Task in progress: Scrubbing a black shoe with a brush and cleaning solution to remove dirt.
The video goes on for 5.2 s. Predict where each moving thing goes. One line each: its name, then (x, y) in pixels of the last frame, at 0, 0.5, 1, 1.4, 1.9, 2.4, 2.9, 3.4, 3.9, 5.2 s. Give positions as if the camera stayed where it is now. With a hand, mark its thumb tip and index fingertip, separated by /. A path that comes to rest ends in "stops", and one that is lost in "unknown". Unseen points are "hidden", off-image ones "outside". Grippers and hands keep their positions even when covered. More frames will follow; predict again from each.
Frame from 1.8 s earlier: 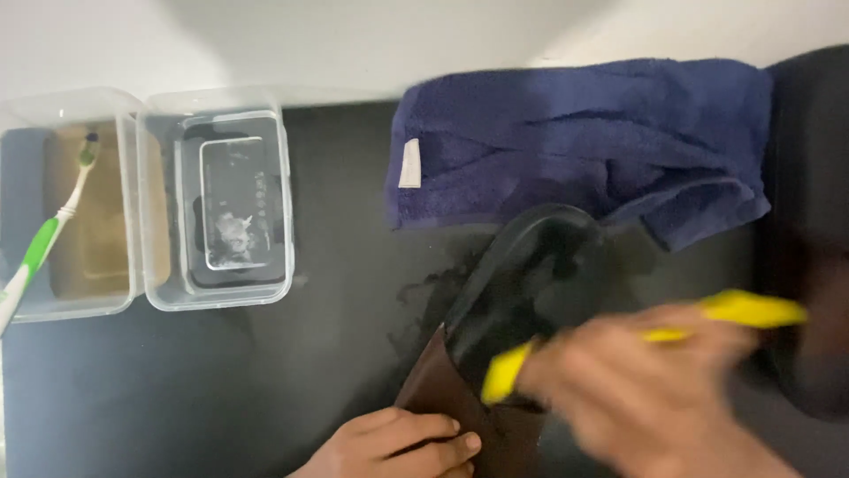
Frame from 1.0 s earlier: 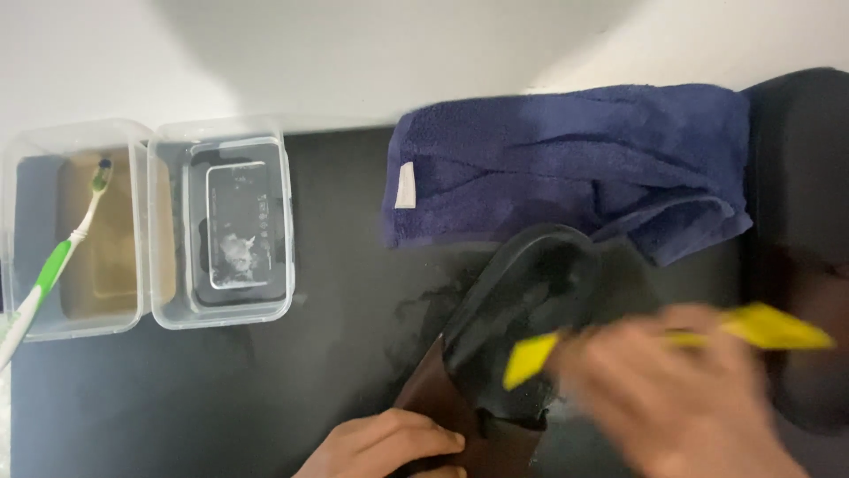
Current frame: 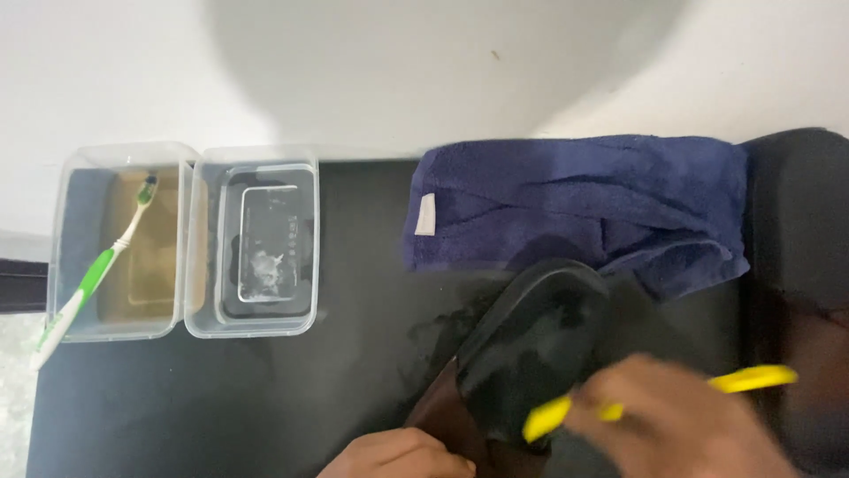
yellow brush: (659, 400) (741, 350) (696, 371) (682, 392) (640, 396) (730, 362) (659, 419) (649, 428) (708, 376) (659, 382)
black sandal with brown strap: (503, 396) (508, 389) (513, 395) stops
left hand: outside outside/(482, 472) outside/(484, 476) outside outside/(483, 473) outside/(480, 469) outside outside (434, 455)/outside (463, 456)/(465, 450)
right hand: (567, 423)/(587, 420) (685, 350)/(663, 326) (623, 403)/(595, 389) (632, 407)/(609, 384) (581, 405)/(562, 385) (667, 349)/(636, 338) (566, 450)/(596, 456) (572, 460)/(594, 452) (607, 403)/(588, 380) (544, 417)/(543, 435)

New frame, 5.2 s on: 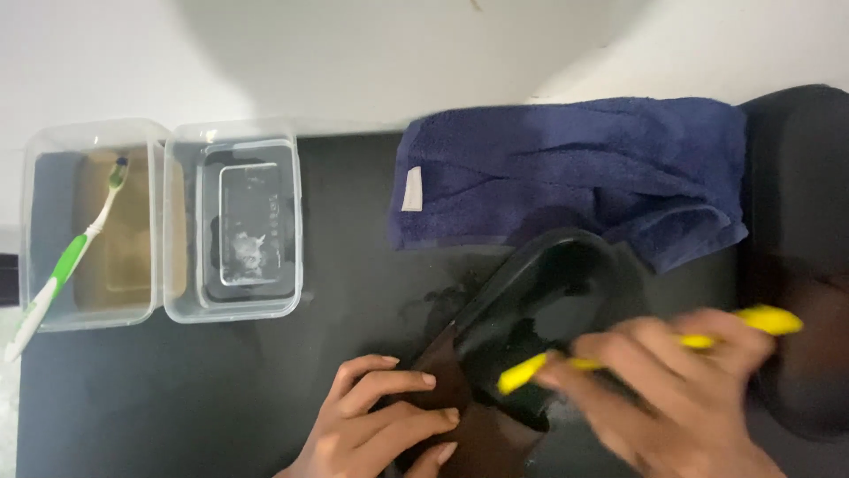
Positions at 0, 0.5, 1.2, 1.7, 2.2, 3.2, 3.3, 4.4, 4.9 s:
yellow brush: (650, 351) (597, 407) (648, 352) (589, 402) (670, 332) (622, 383) (659, 376) (584, 422) (640, 377)
left hand: (453, 430)/(454, 424) (450, 430)/(451, 429) (463, 440)/(472, 434) (448, 447)/(477, 444) (456, 455)/(481, 451) (462, 446)/(464, 429) (455, 433)/(447, 425) (447, 419)/(439, 437) (448, 418)/(443, 439)
right hand: (534, 389)/(533, 407) (550, 415)/(541, 438) (562, 378)/(554, 381) (527, 405)/(541, 422) (572, 351)/(561, 369) (552, 386)/(537, 405) (563, 393)/(536, 402) (646, 408)/(648, 393) (639, 380)/(642, 379)

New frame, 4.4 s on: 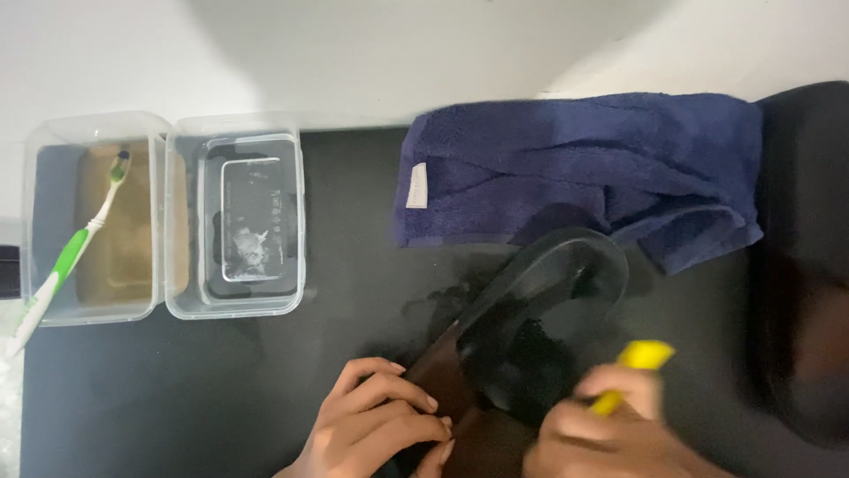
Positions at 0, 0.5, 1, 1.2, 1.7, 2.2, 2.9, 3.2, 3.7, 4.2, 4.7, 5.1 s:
yellow brush: (588, 422) (644, 377) (633, 401) (594, 430) (639, 400) (622, 420) (624, 412) (635, 417) (602, 405) (628, 411) (647, 393) (629, 422)
left hand: (449, 420)/(441, 438) (450, 419)/(445, 440) (458, 431)/(452, 444) (460, 433)/(454, 454) (465, 444)/(431, 459) (463, 439)/(430, 451) (468, 448)/(446, 461) (461, 451)/(441, 462) (449, 450)/(442, 466) (451, 441)/(438, 464) (450, 442)/(424, 471) (449, 443)/(422, 477)
right hand: (651, 409)/(653, 394) (643, 380)/(647, 379) (534, 394)/(538, 410) (587, 415)/(608, 395) (534, 378)/(531, 391) (528, 400)/(536, 417) (565, 402)/(574, 423) (556, 395)/(520, 404) (514, 389)/(524, 408) (541, 381)/(536, 388) (534, 395)/(537, 401) (555, 363)/(553, 389)

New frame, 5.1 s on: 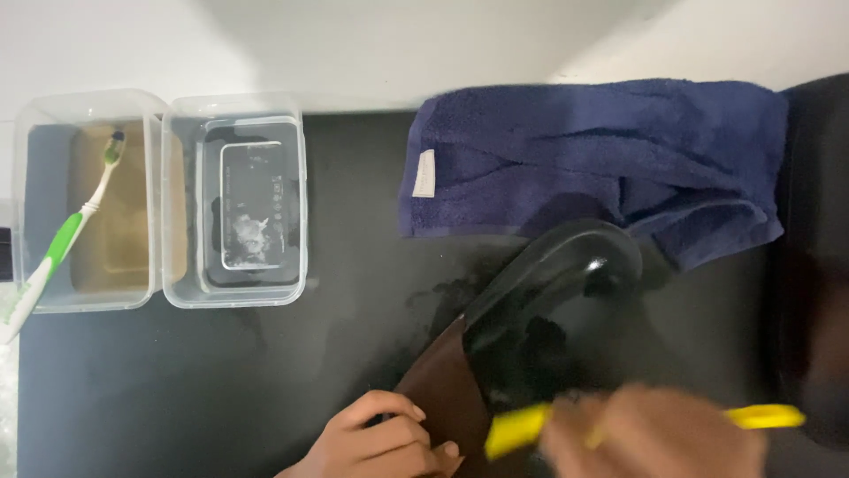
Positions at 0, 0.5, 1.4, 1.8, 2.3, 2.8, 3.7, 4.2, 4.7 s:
yellow brush: (645, 424) (647, 409) (641, 368) (643, 381) (651, 396) (678, 387) (686, 378) (610, 382) (593, 397)
black sandal with brown strap: (508, 362) (507, 363) (506, 368) (502, 368) (494, 367) (494, 366) (501, 375) (517, 397) (519, 394)
left hand: (456, 438)/(428, 471) (453, 438)/(427, 469) (463, 460)/(476, 458) (467, 471)/(486, 452) outside/(489, 461) (458, 477)/(489, 456) outside/(482, 473) outside/(462, 467) outside/(459, 475)
right hand: (568, 361)/(566, 387) (544, 408)/(545, 411) (552, 378)/(537, 397) (560, 378)/(542, 406) (570, 397)/(550, 415) (553, 400)/(546, 415) (549, 368)/(575, 376) (520, 410)/(522, 413) (511, 422)/(514, 424)

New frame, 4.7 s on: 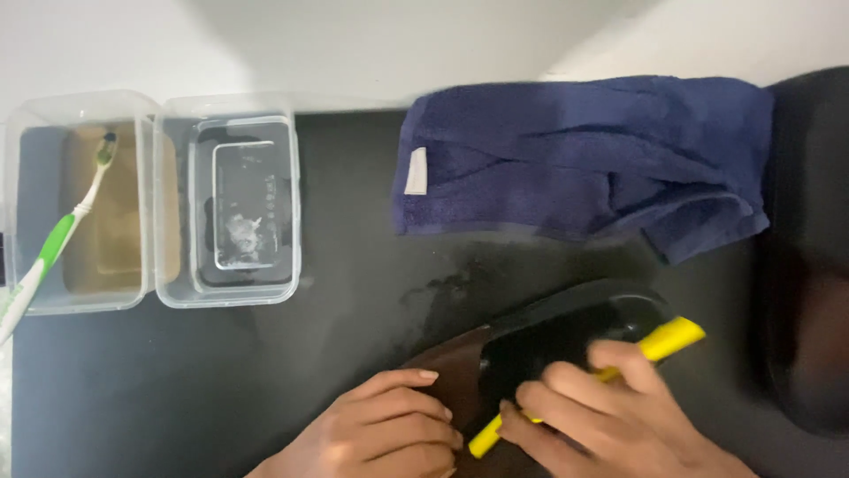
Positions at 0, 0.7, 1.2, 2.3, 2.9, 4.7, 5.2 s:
yellow brush: (586, 388) (575, 393) (575, 388) (624, 331) (597, 365) (511, 293) (511, 257)
right hand: (506, 415)/(509, 416) (514, 421)/(515, 443) (520, 410)/(514, 431) (544, 367)/(526, 358) (531, 389)/(519, 384) (463, 307)/(463, 301) (478, 289)/(465, 288)

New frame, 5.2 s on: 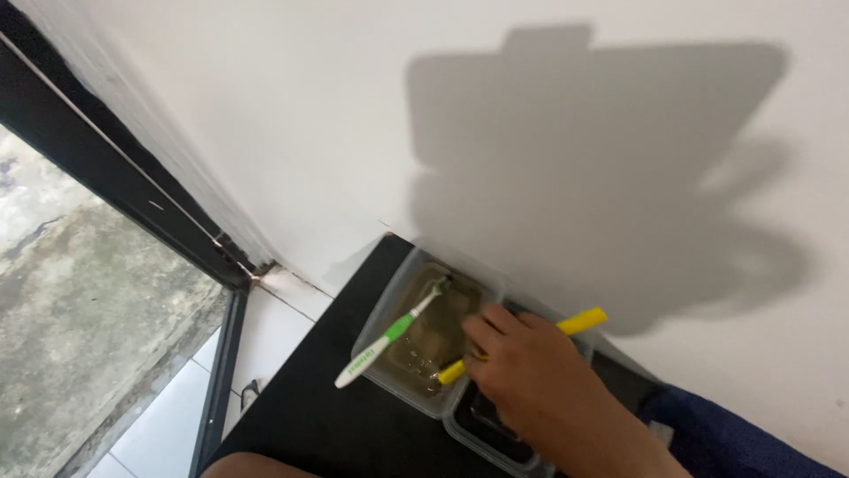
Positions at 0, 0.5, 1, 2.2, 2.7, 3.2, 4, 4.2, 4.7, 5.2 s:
yellow brush: (523, 345) (556, 367) (623, 397) (605, 417) (701, 374) (743, 382) (638, 408) (689, 392) (765, 393) (781, 420)
black sandal with brown strap: hidden outside (559, 418) (549, 415) stops
right hand: (498, 375)/(486, 374) (489, 392)/(489, 379) (561, 405)/(562, 404) (539, 409)/(569, 436) (637, 363)/(618, 355) (666, 358)/(654, 362) (572, 409)/(566, 401) (620, 396)/(607, 369) (690, 352)/(670, 355) (697, 400)/(678, 380)

